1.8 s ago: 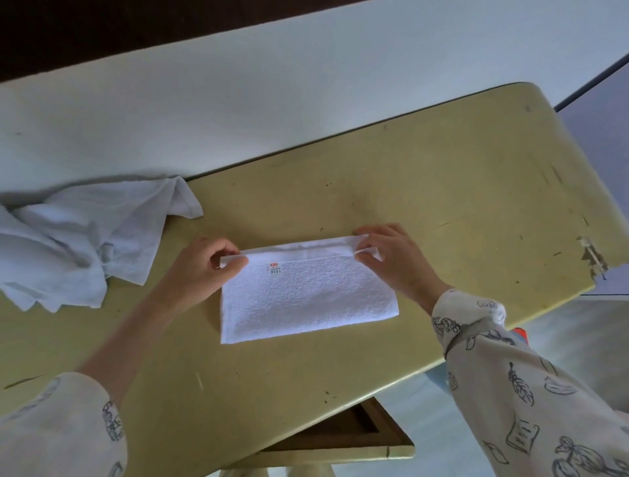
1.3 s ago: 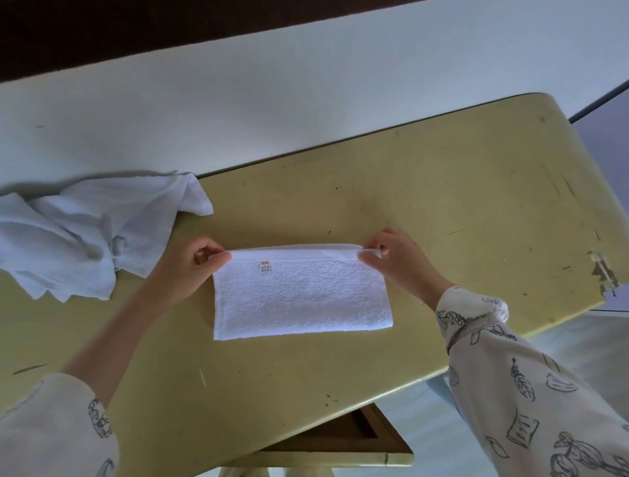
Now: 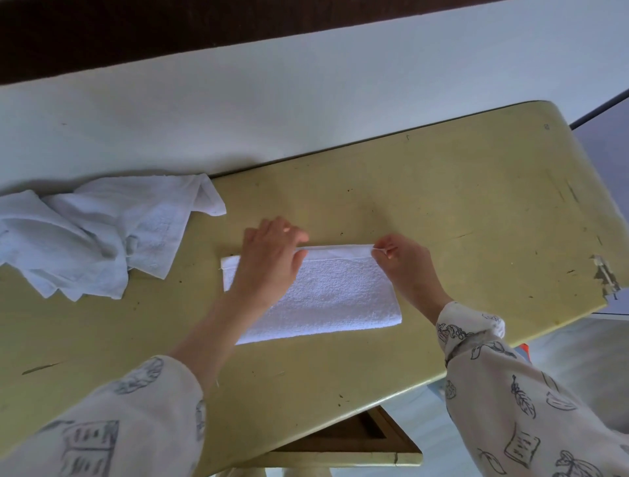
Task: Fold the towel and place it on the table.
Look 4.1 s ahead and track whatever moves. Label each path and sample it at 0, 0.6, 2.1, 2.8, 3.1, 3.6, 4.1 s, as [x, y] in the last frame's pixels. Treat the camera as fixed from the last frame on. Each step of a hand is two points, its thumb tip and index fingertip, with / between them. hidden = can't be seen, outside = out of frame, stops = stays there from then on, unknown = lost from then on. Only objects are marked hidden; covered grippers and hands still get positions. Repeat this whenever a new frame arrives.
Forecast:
white towel with small label: [314, 293] [317, 293] [311, 286] [307, 286] [306, 288] [317, 286] [347, 261]
left hand: [296, 256]/[297, 245] [332, 248]/[323, 242] [298, 294]/[298, 263] [262, 272]/[237, 252] [249, 272]/[240, 282] [268, 246]/[263, 250] [382, 260]/[372, 256]
right hand: [375, 249]/[374, 249] [380, 242]/[377, 243] [323, 290]/[337, 255] [324, 291]/[340, 254] [325, 291]/[341, 254] [334, 290]/[345, 251] [393, 286]/[375, 280]

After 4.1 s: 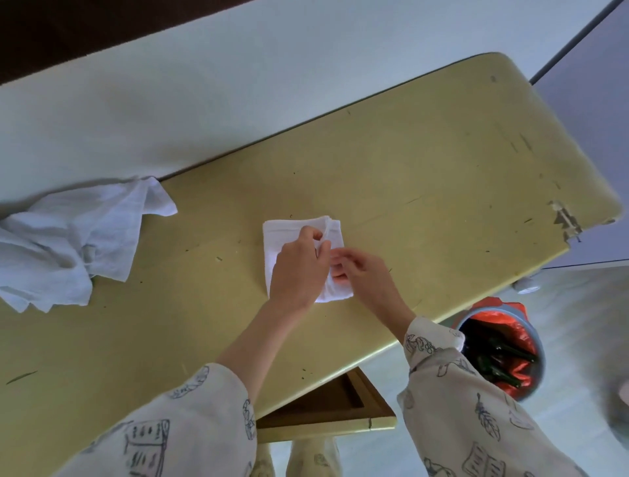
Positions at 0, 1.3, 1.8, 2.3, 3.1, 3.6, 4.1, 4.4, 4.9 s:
white towel with small label: [295, 241] [311, 259] [313, 259] [306, 255] [295, 299] [291, 357] outside hidden hidden
left hand: [325, 234]/[319, 232] [286, 303]/[298, 267] [278, 301]/[299, 258] [298, 299]/[298, 256] [301, 370]/[286, 316] [271, 408]/[281, 399] outside unknown
right hand: [345, 259]/[328, 256] [338, 254]/[341, 251] [337, 257]/[344, 244] [315, 259]/[320, 230] [305, 342]/[304, 303] [324, 388]/[308, 368] outside unknown

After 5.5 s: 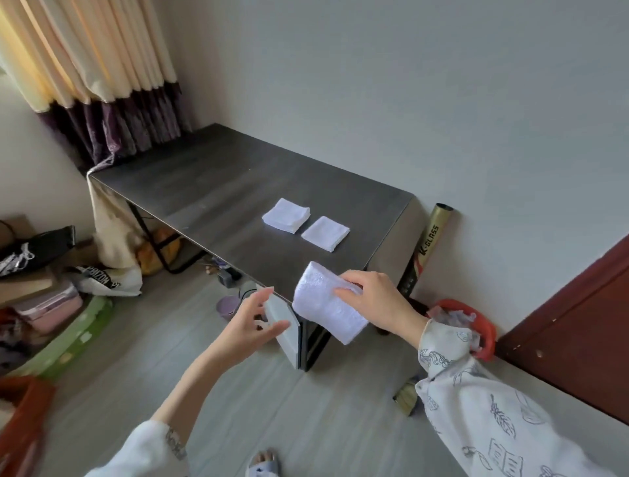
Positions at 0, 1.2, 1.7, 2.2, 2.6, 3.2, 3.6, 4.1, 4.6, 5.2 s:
white towel with small label: [328, 303] [325, 225] [325, 229] [325, 230] [324, 229] [324, 229] hidden hidden hidden hidden
left hand: [291, 325]/[278, 292] [318, 212]/[314, 219] [318, 217]/[318, 221] [317, 219]/[317, 219] [314, 214]/[318, 207] [409, 264]/[422, 263] outside unknown
right hand: [337, 287]/[352, 297] [340, 225]/[339, 228] [343, 227]/[341, 231] [345, 229]/[346, 233] [345, 235]/[351, 238] [444, 298]/[450, 295] outside unknown

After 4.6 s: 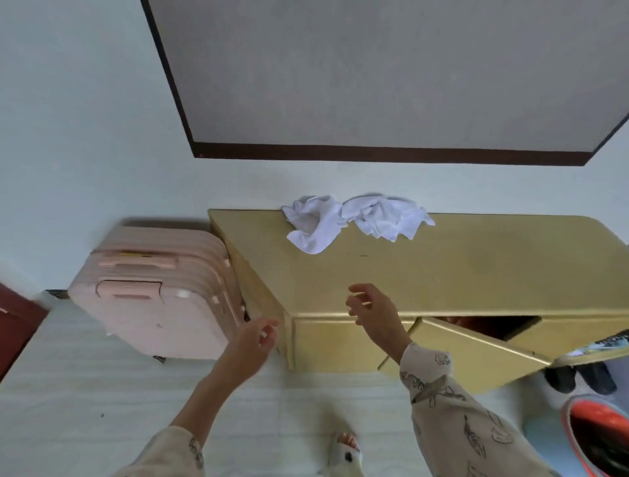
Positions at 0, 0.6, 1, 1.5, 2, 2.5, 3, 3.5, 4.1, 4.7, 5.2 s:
plain white towel: [316, 232] [316, 232] [323, 226] [343, 185] [376, 208] [378, 187] [359, 264] [355, 279] [353, 281] [354, 278] [353, 284]
left hand: [274, 328]/[278, 320] [297, 245]/[297, 228] [308, 225]/[308, 228] [347, 167]/[345, 178] [350, 162]/[348, 159] [344, 173]/[341, 170] [328, 281]/[323, 284] [314, 272]/[314, 277] [310, 269]/[309, 275] [327, 264]/[324, 259] [345, 260]/[342, 260]
right hand: [349, 298]/[346, 291] [343, 223]/[341, 222] [347, 212]/[344, 212] [341, 198]/[348, 190] [408, 195]/[405, 201] [418, 159]/[418, 165] [411, 262]/[408, 268] [387, 249]/[383, 252] [380, 249]/[379, 251] [368, 250]/[366, 247] [356, 255]/[356, 258]

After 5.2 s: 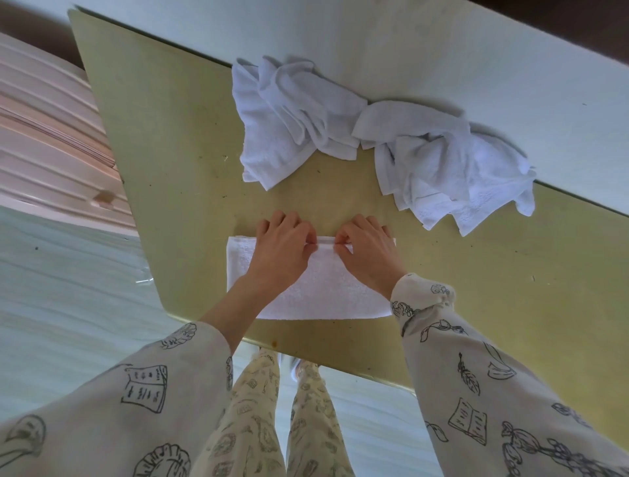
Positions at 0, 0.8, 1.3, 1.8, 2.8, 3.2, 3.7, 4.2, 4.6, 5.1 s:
plain white towel: [314, 280] [318, 277] [320, 276] [297, 275] [312, 275] [361, 266] [365, 276] [360, 273] stops
left hand: [314, 240]/[310, 235] [282, 253]/[305, 229] [313, 269]/[316, 239] [244, 260]/[232, 228] [253, 257]/[244, 255] [374, 265]/[369, 252] [351, 286]/[353, 261] [350, 309]/[344, 276] [354, 311]/[348, 277] [354, 308]/[359, 278]
right hand: [340, 237]/[338, 237] [344, 231]/[342, 235] [337, 251]/[335, 232] [332, 271]/[343, 236] [338, 270]/[344, 234] [408, 272]/[391, 265] [393, 264]/[392, 264] [393, 260]/[393, 258] [393, 267]/[401, 268] [394, 284]/[392, 284]

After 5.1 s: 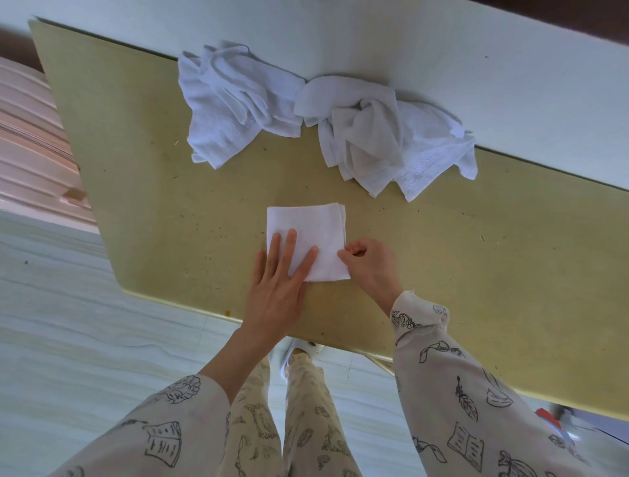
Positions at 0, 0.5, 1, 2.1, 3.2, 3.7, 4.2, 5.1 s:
plain white towel: [308, 241] [308, 241] [309, 240] [308, 243] [143, 335] hidden hidden hidden
left hand: [304, 276]/[309, 247] [302, 277]/[309, 249] [312, 272]/[312, 238] [297, 249]/[293, 218] [110, 320]/[77, 317] unknown
right hand: [342, 249]/[342, 251] [337, 206]/[343, 219] [347, 212]/[343, 212] [329, 244]/[334, 211] [138, 307]/[124, 250] unknown

